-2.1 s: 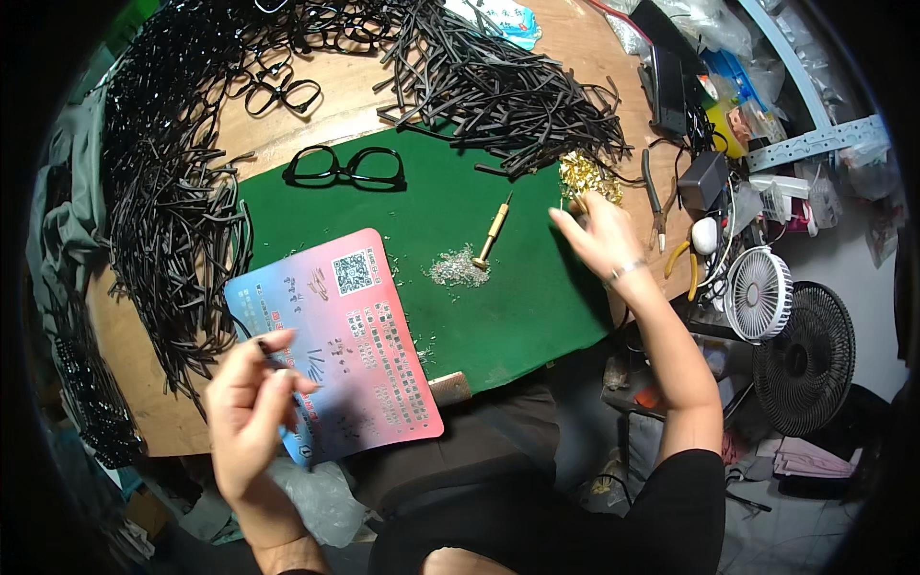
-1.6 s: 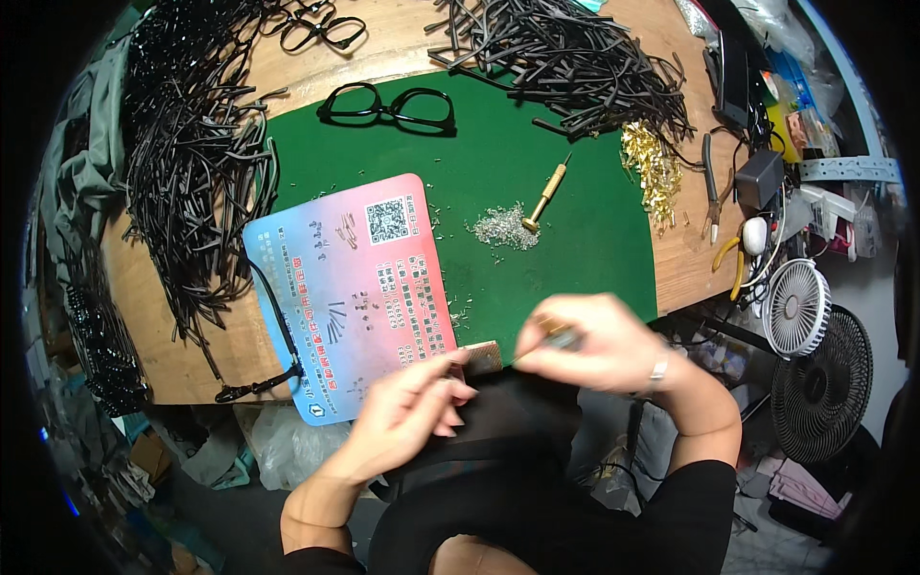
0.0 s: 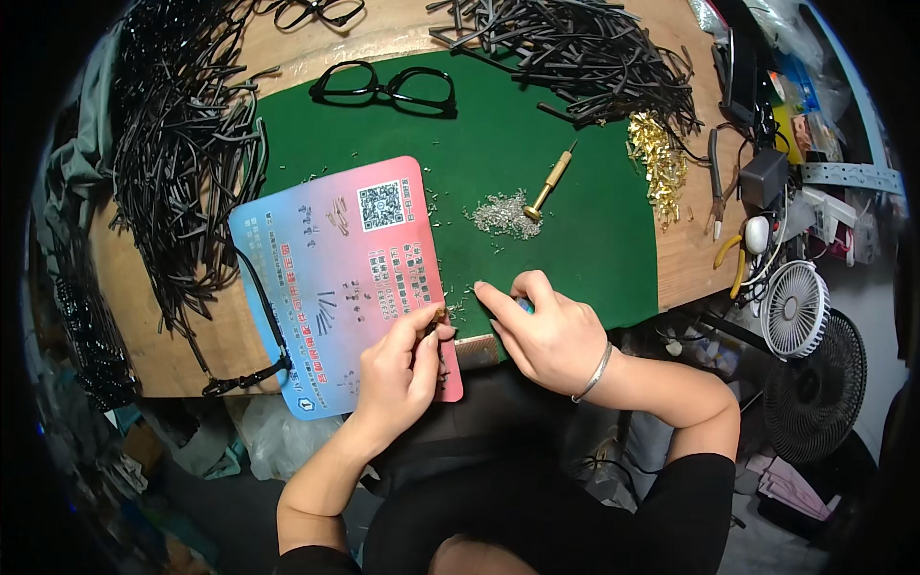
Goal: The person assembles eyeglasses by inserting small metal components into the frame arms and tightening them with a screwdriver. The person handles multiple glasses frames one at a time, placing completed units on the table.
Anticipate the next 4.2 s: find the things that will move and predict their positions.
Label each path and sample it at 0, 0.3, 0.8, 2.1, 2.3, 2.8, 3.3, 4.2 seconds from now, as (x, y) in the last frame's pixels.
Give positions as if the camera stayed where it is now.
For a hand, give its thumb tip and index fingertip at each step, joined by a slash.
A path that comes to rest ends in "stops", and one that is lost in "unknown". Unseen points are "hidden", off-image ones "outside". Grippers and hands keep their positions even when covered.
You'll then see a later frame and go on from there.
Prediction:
black glasses temple arm: (437, 333) (435, 341) (429, 333) (407, 417) (406, 419) (420, 388) (433, 358) hidden
blue-handled brass screwdriver: (522, 305) (519, 304) (511, 305) (462, 350) (472, 345) (514, 304) (548, 269) (469, 348)
left hand: (432, 333)/(439, 305) (429, 336)/(436, 308) (427, 335)/(432, 310) (431, 343)/(439, 316) (432, 346)/(440, 318) (442, 377)/(460, 351) (433, 357)/(441, 332) (436, 339)/(434, 315)
right hand: (505, 331)/(487, 287) (505, 329)/(487, 285) (504, 327)/(480, 286) (472, 373)/(450, 332) (482, 366)/(456, 325) (536, 287)/(523, 251) (530, 290)/(513, 248) (469, 357)/(450, 327)

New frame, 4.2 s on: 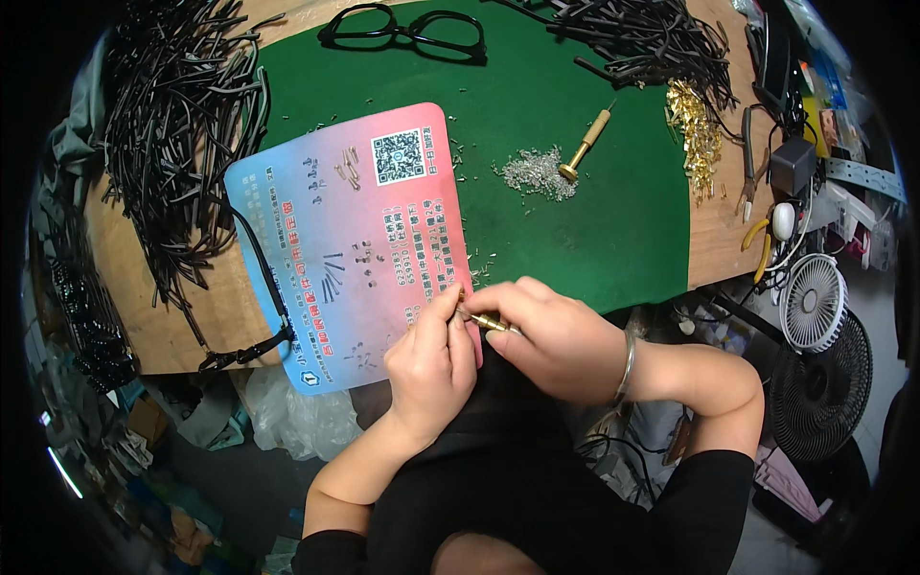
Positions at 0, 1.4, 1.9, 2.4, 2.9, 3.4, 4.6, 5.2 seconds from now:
black glasses temple arm: hidden (515, 53) (334, 75) hidden hidden hidden hidden (423, 302)
black glasses temple arm: hidden hidden (533, 25) (418, 305) (492, 321) (487, 328) (455, 323) (435, 299)
blue-handled brass screwdriver: (490, 322) (535, 282) (547, 277) (641, 114) (584, 266) (549, 266) hidden (573, 234)
left hand: (453, 311)/(452, 285) (512, 66)/(506, 59) (482, 40)/(495, 26) (409, 340)/(412, 294) (492, 342)/(497, 285) (488, 333)/(499, 291) (440, 307)/(451, 272) (434, 306)/(443, 273)
right hand: (490, 332)/(470, 299) (529, 301)/(518, 274) (536, 297)/(526, 270) (651, 133)/(659, 124) (538, 298)/(550, 299) (501, 285)/(522, 279) (556, 277)/(550, 226) (550, 258)/(538, 210)

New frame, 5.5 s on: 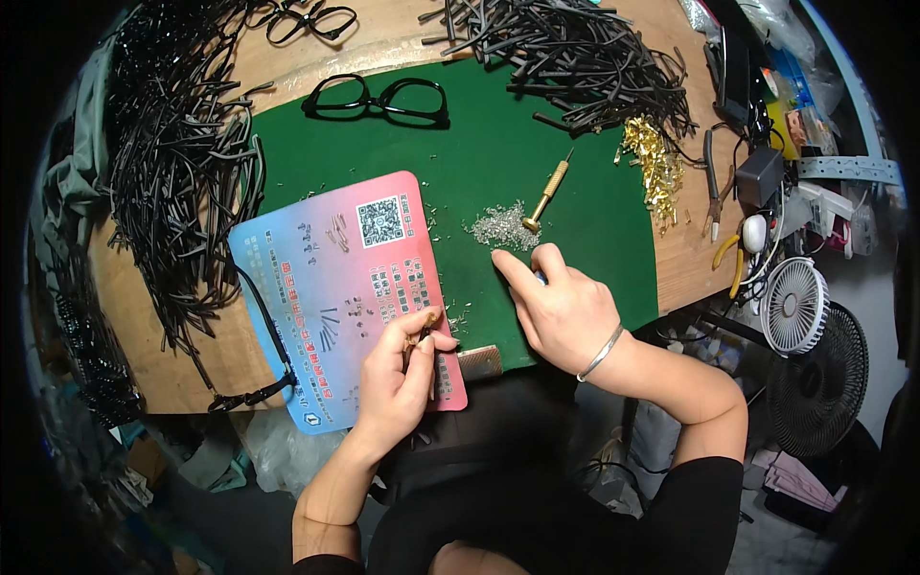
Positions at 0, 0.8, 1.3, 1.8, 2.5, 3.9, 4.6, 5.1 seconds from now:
black glasses temple arm: (414, 345) hidden hidden hidden hidden hidden (385, 382) (421, 403)
black glasses temple arm: (427, 336) (428, 336) (425, 329) (426, 329) (425, 331) hidden (301, 328) (328, 343)
black glasses front frame: (377, 101) (377, 101) (377, 101) (377, 101) (377, 101) (353, 106) (449, 383) (444, 381)
blue-handled brass screwdriver: (539, 275) (469, 344) (464, 343) (462, 343) (460, 339) hidden (483, 381) (475, 354)
left hand: (427, 339)/(433, 313) (429, 343)/(431, 305) (425, 337)/(425, 304) (423, 342)/(427, 301) (422, 342)/(427, 301) (380, 319)/(398, 240) (360, 315)/(364, 307) (398, 314)/(401, 304)
right hand: (526, 298)/(506, 257) (472, 360)/(457, 339) (471, 361)/(454, 337) (463, 346)/(440, 337) (453, 344)/(438, 333) (440, 111)/(441, 92) (478, 391)/(471, 371) (482, 365)/(468, 316)

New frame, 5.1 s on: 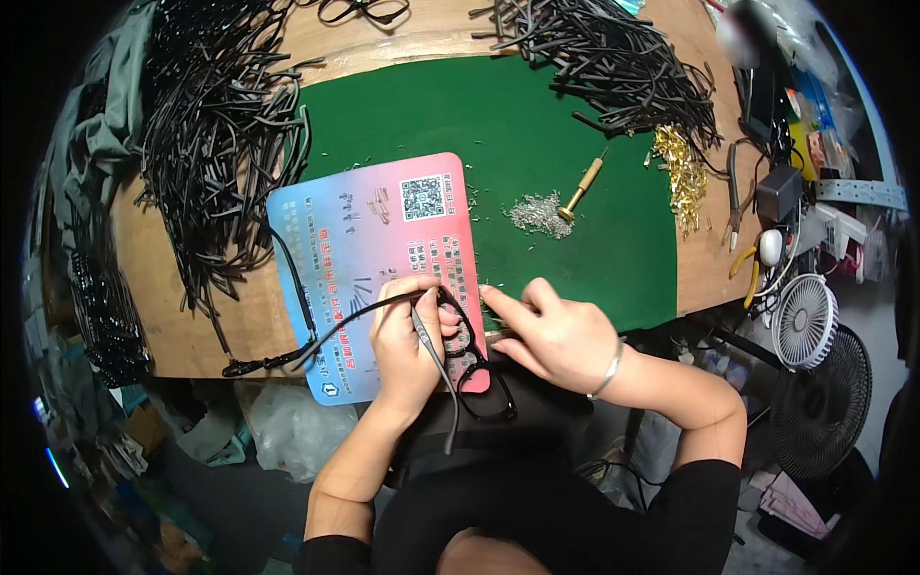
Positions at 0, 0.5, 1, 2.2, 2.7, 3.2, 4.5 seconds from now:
black glasses temple arm: (444, 379) (451, 378) (462, 374) (438, 392) (442, 390) (446, 389) (440, 460)
black glasses temple arm: (356, 313) (369, 319) (390, 342) (374, 327) (375, 332) (373, 316) (359, 217)
black glasses front frame: (471, 356) (477, 360) (458, 361) (445, 370) (444, 372) (445, 368) (439, 292)
blue-handled brass screwdriver: (500, 335) (547, 313) (543, 301) (515, 308) (502, 304) (497, 296) (545, 301)
left hand: (429, 290)/(432, 282) (434, 290)/(439, 283) (445, 302)/(444, 287) (436, 310)/(445, 289) (436, 315)/(446, 289) (439, 301)/(445, 288) (462, 387)/(465, 378)
right hand: (506, 347)/(498, 297) (530, 339)/(534, 293) (536, 321)/(509, 284) (503, 334)/(469, 307) (500, 329)/(474, 299) (494, 325)/(471, 293) (539, 319)/(514, 289)

